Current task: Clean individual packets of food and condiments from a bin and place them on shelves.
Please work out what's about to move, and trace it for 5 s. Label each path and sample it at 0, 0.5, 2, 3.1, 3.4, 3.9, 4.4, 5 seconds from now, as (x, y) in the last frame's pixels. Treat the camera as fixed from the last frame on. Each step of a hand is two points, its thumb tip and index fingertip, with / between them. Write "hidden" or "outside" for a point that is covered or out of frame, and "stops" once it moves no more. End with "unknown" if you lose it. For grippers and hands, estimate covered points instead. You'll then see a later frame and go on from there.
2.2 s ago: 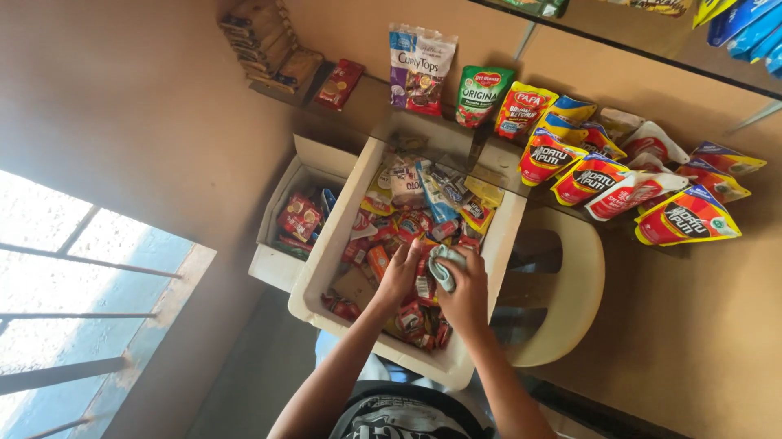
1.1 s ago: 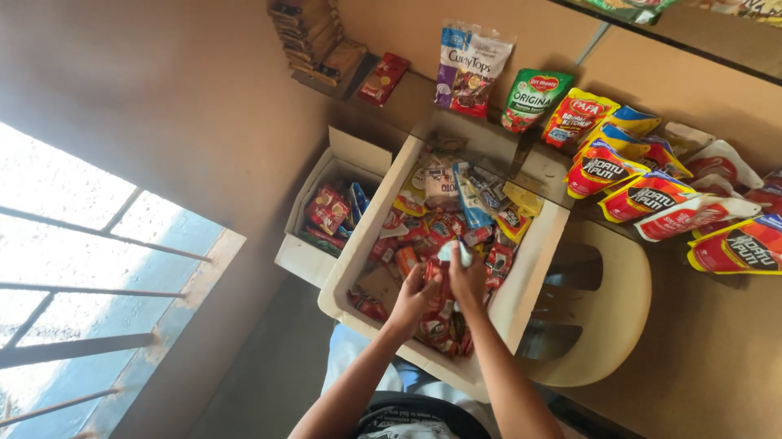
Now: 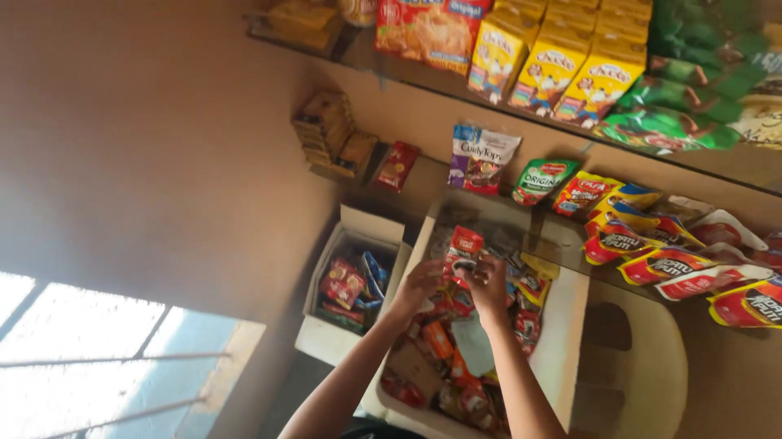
light blue cloth: (472, 344) (472, 344) (498, 313) (464, 335) (445, 322) (380, 263) (390, 291) (337, 299)
red coffee sachet strip: (462, 257) (443, 208) (452, 211) stops
Papa banana ketchup pouch: hidden hidden hidden (469, 308) (442, 298) (356, 292) (309, 274) (317, 278)
left hand: (440, 283)/(443, 264) (429, 252)/(438, 225) (427, 358)/(429, 343) (453, 322)/(458, 307) (417, 337)/(433, 306) (347, 317)/(365, 300) (306, 278)/(328, 271) (324, 282)/(335, 277)
right hand: (460, 271)/(481, 259) (452, 224)/(467, 215) (499, 336)/(502, 325) (494, 325)/(473, 325) (467, 311)/(455, 293) (357, 284)/(370, 270) (387, 303)/(399, 291) (321, 309)/(335, 288)

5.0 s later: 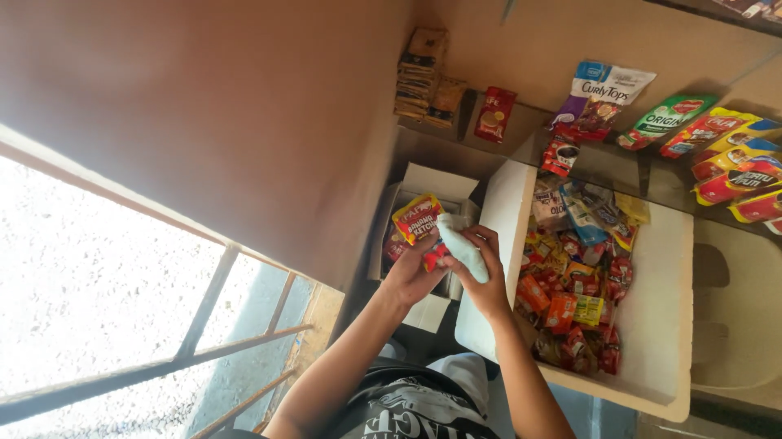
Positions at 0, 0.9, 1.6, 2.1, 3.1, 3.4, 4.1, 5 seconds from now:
light blue cloth: (462, 248) (460, 254) (459, 289) (469, 226) (441, 238) (450, 245) (486, 220) (492, 272)
Papa banana ketchup pouch: (422, 228) (414, 233) (428, 232) (449, 261) (441, 251) (441, 243) (463, 265) (479, 245)
left hand: (432, 232)/(442, 225) (434, 245)/(439, 236) (425, 231)/(441, 221) (456, 296)/(460, 245) (441, 244)/(460, 244) (430, 223)/(458, 227) (462, 243)/(482, 247) (464, 226)/(480, 213)
right hand: (446, 259)/(459, 235) (452, 262)/(460, 236) (451, 287)/(458, 272) (472, 235)/(483, 207) (432, 256)/(439, 224) (448, 261)/(455, 231) (489, 227)/(491, 203) (481, 248)/(487, 228)

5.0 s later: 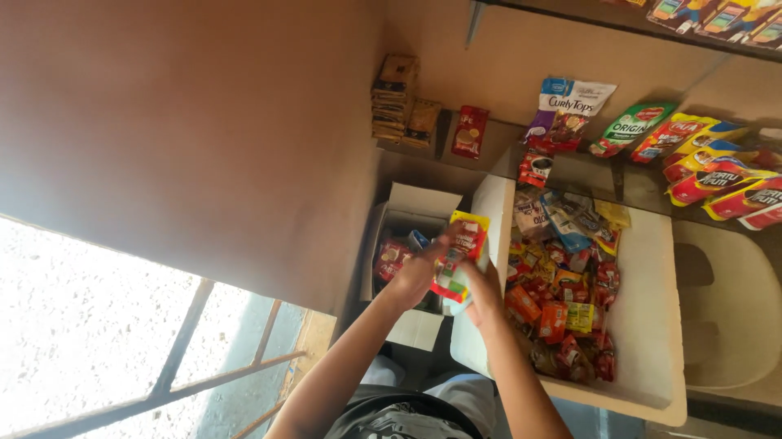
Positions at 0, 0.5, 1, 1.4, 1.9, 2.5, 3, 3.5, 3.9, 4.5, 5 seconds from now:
light blue cloth: (474, 280) (512, 244) (458, 235) (435, 245) (436, 243) (457, 271) (462, 305) (477, 278) (412, 258) (453, 264) (667, 265)
Papa banana ketchup pouch: (459, 255) (440, 253) (444, 262) (435, 266) (436, 234) (446, 244) (458, 268) (455, 266) (441, 243) (470, 241) (608, 254)
left hand: (442, 237)/(458, 224) (444, 279)/(444, 247) (447, 311)/(447, 258) (438, 306)/(445, 257) (417, 245)/(434, 240) (439, 250)/(436, 219) (455, 303)/(453, 262) (449, 300)/(451, 276) (425, 297)/(429, 265) (446, 298)/(451, 264) (572, 278)/(575, 252)
right hand: (461, 257)/(466, 238) (510, 236)/(513, 229) (464, 240)/(466, 212) (438, 264)/(433, 232) (430, 264)/(433, 232) (484, 259)/(467, 240) (454, 262)/(456, 249) (467, 249)/(463, 245) (417, 282)/(419, 251) (455, 284)/(454, 258) (647, 261)/(638, 239)

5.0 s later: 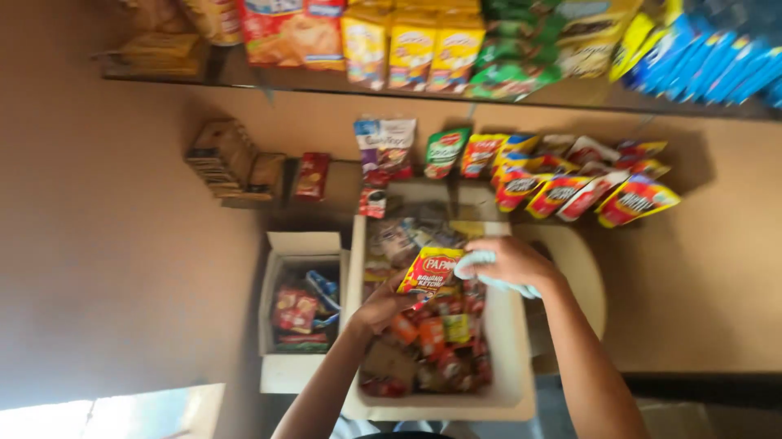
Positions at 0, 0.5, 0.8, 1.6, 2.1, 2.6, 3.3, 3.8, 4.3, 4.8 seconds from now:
light blue cloth: (491, 271) (507, 243) (485, 238) (507, 236) (447, 287) (436, 277) (494, 275) (475, 298) (480, 282) (487, 312)
Papa banana ketchup pouch: (430, 274) (464, 189) (473, 180) (485, 162) stops
Papa banana ketchup pouch: hidden hidden hidden hidden hidden hidden (442, 284) (477, 275) (466, 310) (447, 280)
left hand: (422, 298)/(427, 270) (465, 198)/(448, 192) (467, 187)/(456, 177) (438, 219)/(440, 215) (406, 307)/(409, 303) (382, 307)/(384, 301) (427, 271)/(452, 269) (457, 270)/(482, 269) (454, 279)/(481, 281) (423, 263)/(458, 258)
right hand: (471, 272)/(468, 250) (490, 224)/(491, 202) (475, 232)/(482, 195) (509, 225)/(516, 213) (445, 287)/(438, 282) (406, 278)/(400, 269) (484, 272)/(480, 258) (480, 282)/(477, 258) (489, 274)/(494, 241) (501, 314)/(496, 281)

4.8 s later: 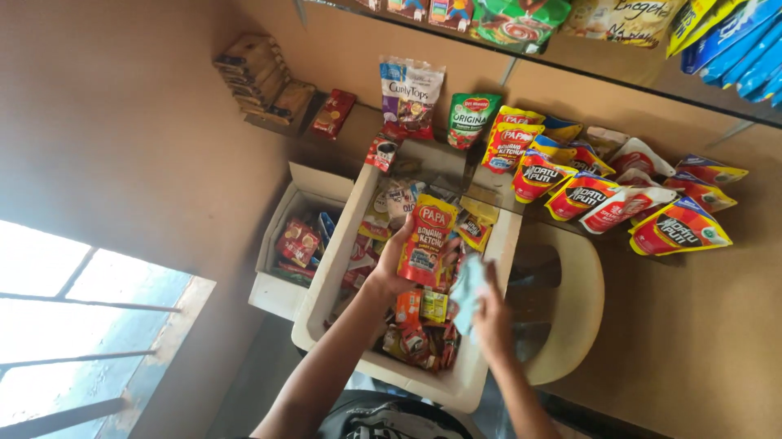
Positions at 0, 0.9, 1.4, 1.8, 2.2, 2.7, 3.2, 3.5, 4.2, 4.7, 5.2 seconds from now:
light blue cloth: (469, 290) (431, 267) (432, 250) (465, 276) (442, 238) (446, 296) (473, 303) (477, 276) (452, 246) (466, 284) (479, 246)
Papa banana ketchup pouch: (426, 240) (425, 238) (425, 241) (409, 240) (427, 256) (418, 235) (455, 253) (437, 249) (427, 263) (435, 198) (495, 175)
left hand: (407, 215)/(447, 222) (420, 233)/(443, 241) (421, 235)/(439, 224) (403, 217)/(435, 220) (430, 235)/(455, 242) (397, 206)/(435, 206) (450, 237)/(435, 200) (446, 281)/(453, 253) (423, 265)/(446, 256) (443, 215)/(445, 217) (494, 186)/(486, 173)
right hand: (482, 297)/(490, 262) (430, 273)/(450, 235) (429, 271)/(434, 234) (473, 300)/(457, 265) (450, 243)/(452, 212) (454, 298)/(446, 265) (458, 268)/(463, 245) (461, 258)/(473, 241) (445, 254)/(453, 228) (473, 271)/(472, 264) (483, 224)/(490, 211)

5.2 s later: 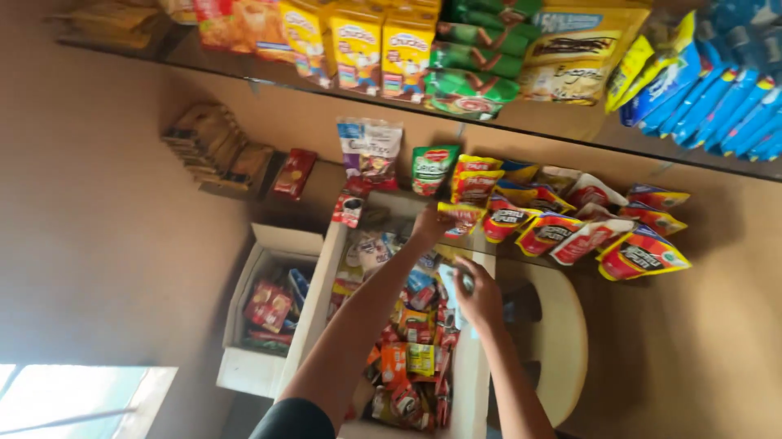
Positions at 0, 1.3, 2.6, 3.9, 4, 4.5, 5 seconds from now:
light blue cloth: (453, 293) (424, 310) (399, 349) (307, 320) (341, 336) (300, 344) (218, 326)
red coffee sachet: hidden hidden (373, 322) (267, 316) (266, 321) (275, 328) hidden
left hand: (457, 223)/(448, 211) (379, 356)/(382, 346) (365, 331)/(358, 308) (245, 318)/(271, 306) (245, 321)/(272, 305) (250, 336)/(261, 292) (255, 318)/(277, 306)
right hand: (454, 270)/(458, 256) (428, 297)/(425, 291) (391, 318)/(386, 322) (313, 336)/(316, 303) (350, 319)/(353, 318) (292, 317)/(294, 311) (191, 377)/(205, 331)

